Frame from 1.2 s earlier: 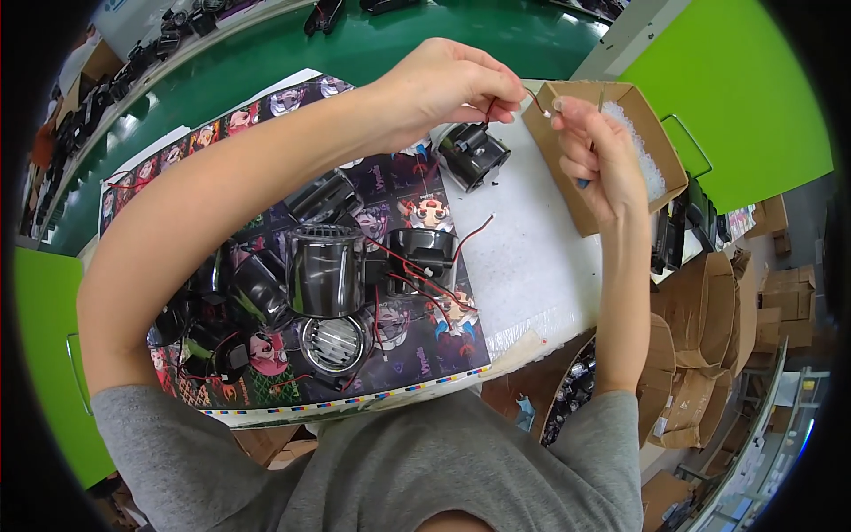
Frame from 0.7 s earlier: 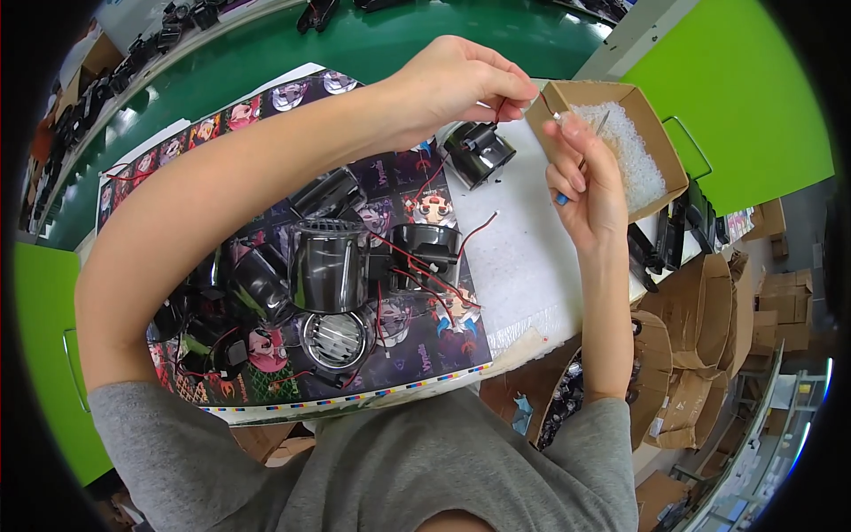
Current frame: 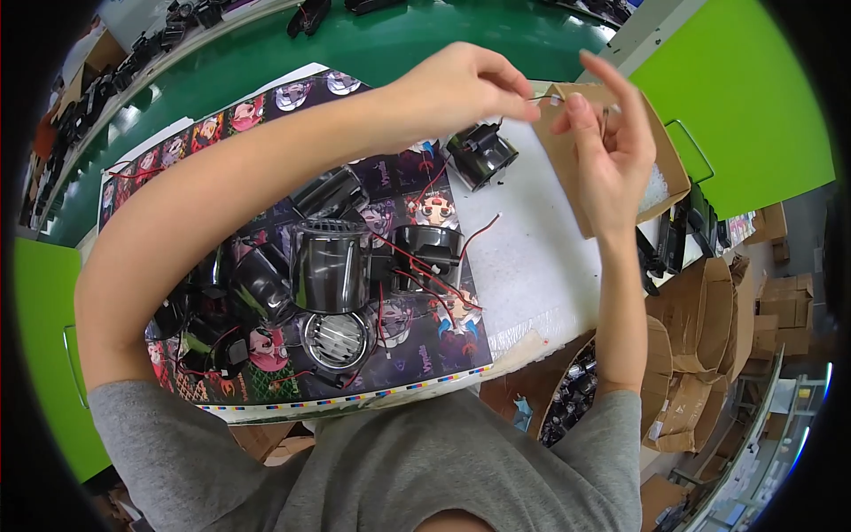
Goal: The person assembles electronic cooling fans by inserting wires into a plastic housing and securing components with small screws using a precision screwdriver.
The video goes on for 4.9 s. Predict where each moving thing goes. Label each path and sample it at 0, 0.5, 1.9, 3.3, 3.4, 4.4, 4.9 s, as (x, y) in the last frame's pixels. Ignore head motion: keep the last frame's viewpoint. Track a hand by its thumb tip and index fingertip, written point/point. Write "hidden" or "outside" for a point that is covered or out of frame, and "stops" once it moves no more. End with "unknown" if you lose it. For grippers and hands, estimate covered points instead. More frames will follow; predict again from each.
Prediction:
black fan housing with red wires: (481, 154) (504, 157) (473, 146) (492, 152) (492, 153) (508, 157) (495, 150)
blue-handled precision screwdriver: (605, 126) (583, 76) (522, 110) hidden hidden hidden hidden
left hand: (537, 117)/(519, 101) (496, 116)/(499, 96) (476, 115)/(487, 109) (498, 125)/(487, 112) (498, 125)/(487, 111) (516, 141)/(511, 122) (504, 132)/(501, 115)
right hand: (575, 99)/(582, 62) (574, 59)/(581, 1) (495, 112)/(484, 102) (523, 141)/(513, 121) (524, 141)/(513, 122) (549, 126)/(546, 97) (527, 150)/(521, 129)

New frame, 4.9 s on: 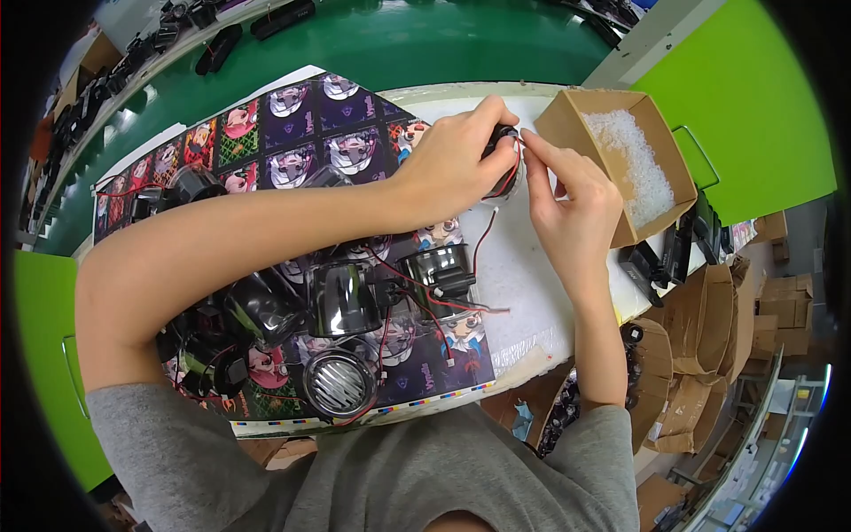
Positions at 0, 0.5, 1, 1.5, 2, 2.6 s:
black fan housing with red wires: (501, 161) (507, 163) (509, 167) (517, 171) (494, 168) (423, 45)
left hand: (511, 142)/(507, 123) (513, 140)/(508, 124) (519, 149)/(514, 131) (523, 157)/(519, 137) (510, 125)/(509, 132) (445, 13)/outside
right hand: (535, 161)/(529, 139) (535, 158)/(527, 133) (537, 163)/(535, 140) (543, 161)/(540, 140) (551, 151)/(544, 138) (628, 151)/(624, 130)

